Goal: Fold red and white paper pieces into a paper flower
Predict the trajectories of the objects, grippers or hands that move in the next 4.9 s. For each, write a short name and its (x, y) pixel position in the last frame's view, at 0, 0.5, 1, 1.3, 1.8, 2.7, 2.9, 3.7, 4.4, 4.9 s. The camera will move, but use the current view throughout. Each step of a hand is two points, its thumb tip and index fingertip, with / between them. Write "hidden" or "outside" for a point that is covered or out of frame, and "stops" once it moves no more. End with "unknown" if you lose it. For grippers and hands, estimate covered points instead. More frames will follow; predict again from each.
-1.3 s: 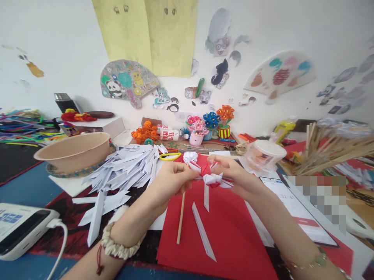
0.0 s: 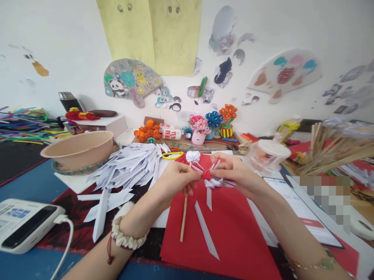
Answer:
red and white folded paper flower: (209, 174) (213, 171) (218, 171) (218, 171) (215, 176) (218, 179) (219, 177) (216, 169) (212, 165) (213, 163)
left hand: (202, 175)/(196, 185) (206, 169)/(196, 184) (211, 167)/(200, 184) (206, 162)/(192, 179) (211, 181)/(217, 176) (209, 183)/(213, 185) (208, 184)/(212, 190) (207, 177)/(209, 178) (205, 176)/(206, 177) (204, 173)/(205, 175)
right hand: (209, 174)/(214, 165) (213, 173)/(214, 168) (218, 173)/(214, 163) (219, 171)/(214, 163) (212, 176)/(206, 165) (214, 178)/(208, 167) (214, 176)/(210, 164) (214, 168)/(213, 154) (212, 166)/(211, 153) (211, 164)/(210, 152)

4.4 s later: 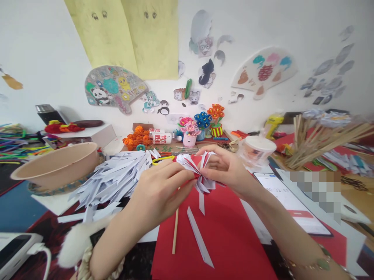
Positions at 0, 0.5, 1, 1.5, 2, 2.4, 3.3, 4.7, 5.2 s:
left hand: (192, 182)/(193, 183) (191, 179)/(192, 181) (191, 178)/(192, 180) (191, 178)/(194, 180) (187, 177)/(193, 182) (183, 174)/(193, 174) (190, 171)/(193, 166) (190, 171)/(199, 170) (191, 175)/(194, 174)
right hand: (198, 171)/(197, 157) (197, 169)/(197, 156) (198, 168)/(198, 156) (198, 168)/(199, 156) (199, 168)/(198, 156) (200, 165)/(201, 152) (197, 167)/(195, 148) (202, 162)/(203, 143) (200, 165)/(198, 149)

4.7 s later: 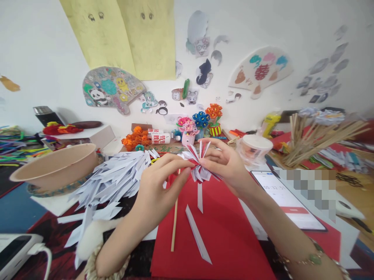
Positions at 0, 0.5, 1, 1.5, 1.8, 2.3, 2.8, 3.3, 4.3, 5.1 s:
red and white folded paper flower: (199, 163) (199, 166) (193, 164) (192, 168) (191, 179) (193, 180) (196, 180) (195, 176) stops
left hand: (188, 170)/(196, 169) (189, 174)/(192, 173) (185, 169)/(184, 172) (190, 173)/(191, 166) (191, 186)/(190, 180) (193, 189)/(192, 181) (192, 190)/(198, 188) (195, 184)/(189, 183) (196, 183)/(192, 196) (198, 180)/(192, 189)
right hand: (199, 161)/(201, 142) (197, 165)/(196, 149) (199, 176)/(196, 139) (195, 166)/(191, 156) (193, 169)/(188, 164) (193, 180)/(188, 168) (192, 176)/(190, 173) (194, 174)/(190, 163) (189, 184)/(188, 170) (191, 179)/(190, 165)

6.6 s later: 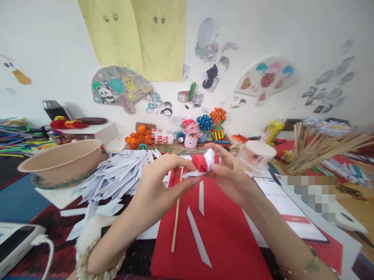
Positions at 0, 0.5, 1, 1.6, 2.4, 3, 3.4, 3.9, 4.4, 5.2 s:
red and white folded paper flower: (202, 163) (202, 167) (204, 186) (209, 193) (205, 178) (205, 179) (206, 182) (207, 176) (202, 171) (206, 175)
left hand: (198, 179)/(193, 174) (193, 174)/(195, 177) (197, 189)/(199, 197) (204, 193)/(200, 202) (200, 180)/(199, 186) (201, 177)/(196, 188) (204, 185)/(201, 192) (212, 181)/(199, 186) (199, 180)/(196, 183) (209, 180)/(197, 186)
right hand: (210, 166)/(205, 148) (198, 177)/(200, 165) (204, 205)/(208, 191) (214, 217)/(215, 198) (204, 189)/(208, 186) (205, 193)/(205, 185) (210, 204)/(206, 177) (210, 194)/(210, 181) (200, 187)/(206, 178) (212, 192)/(213, 179)

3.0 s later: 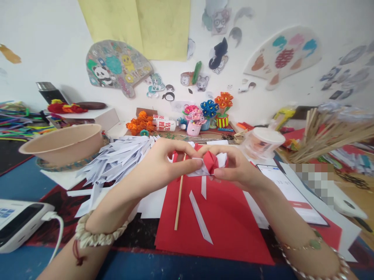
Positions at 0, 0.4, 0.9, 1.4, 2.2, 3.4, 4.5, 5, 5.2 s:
red and white folded paper flower: (210, 163) (210, 166) (212, 160) (205, 156) (211, 159) (212, 169) (212, 167) (209, 162) (208, 160)
left hand: (205, 161)/(200, 173) (208, 169)/(205, 176) (218, 165)/(203, 170) (203, 164)/(200, 167) (215, 163)/(201, 170) unknown
right hand: (209, 177)/(209, 169) (214, 187)/(210, 162) (215, 178)/(214, 166) (204, 172)/(210, 163) (217, 177)/(217, 164) (216, 190)/(217, 172) (219, 181)/(217, 171) (219, 167)/(212, 167) (216, 163)/(212, 164)

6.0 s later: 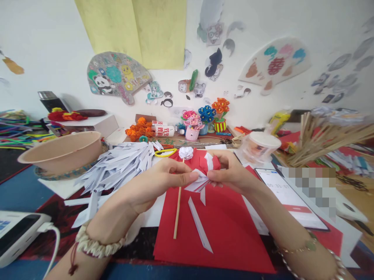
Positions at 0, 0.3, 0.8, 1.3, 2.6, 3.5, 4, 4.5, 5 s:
red and white folded paper flower: (204, 168) (203, 168) (204, 158) (205, 157) (203, 156) (202, 158) (201, 160) (202, 157) (201, 160)
left hand: (206, 175)/(197, 190) (207, 179)/(197, 187) (206, 168)/(198, 174) (202, 164)/(198, 172) (203, 158)/(200, 160) (200, 156)/(193, 160) (203, 156)/(195, 160) (200, 152)/(194, 158) (201, 156)/(195, 164)
right hand: (205, 177)/(209, 173) (202, 179)/(211, 173) (204, 167)/(209, 164) (202, 166)/(209, 164) (205, 167)/(206, 162) (209, 163)/(207, 162) (204, 166)/(201, 160) (202, 170)/(201, 160) (203, 169)/(201, 164)

